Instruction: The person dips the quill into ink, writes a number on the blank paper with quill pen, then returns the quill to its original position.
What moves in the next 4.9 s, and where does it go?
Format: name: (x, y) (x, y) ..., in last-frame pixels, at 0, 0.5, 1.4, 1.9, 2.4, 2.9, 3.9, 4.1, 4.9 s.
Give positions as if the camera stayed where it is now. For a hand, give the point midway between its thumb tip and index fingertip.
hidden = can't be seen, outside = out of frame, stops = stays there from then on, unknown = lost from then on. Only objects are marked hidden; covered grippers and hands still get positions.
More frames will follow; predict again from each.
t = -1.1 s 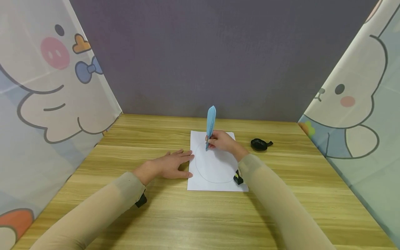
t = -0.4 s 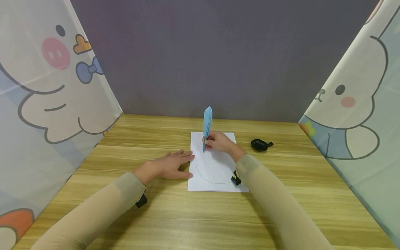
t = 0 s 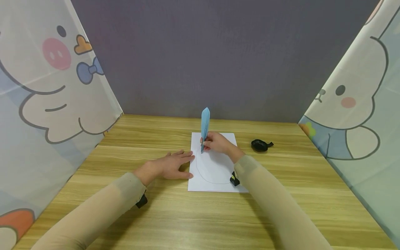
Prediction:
light blue feather quill pen: (204, 128) (201, 129) (199, 130) (204, 127) (230, 128) (253, 129) (266, 131) (268, 131) (268, 147)
right hand: (201, 144) (198, 145) (196, 146) (200, 144) (222, 143) (244, 145) (254, 145) (256, 143) (267, 136)

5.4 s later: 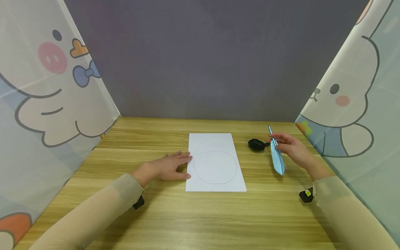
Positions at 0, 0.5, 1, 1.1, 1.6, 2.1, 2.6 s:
light blue feather quill pen: (276, 153) (277, 158) (274, 159) (274, 159) (272, 161) (272, 161) hidden
right hand: (274, 142) (276, 149) (276, 152) (276, 152) (272, 154) (272, 155) unknown

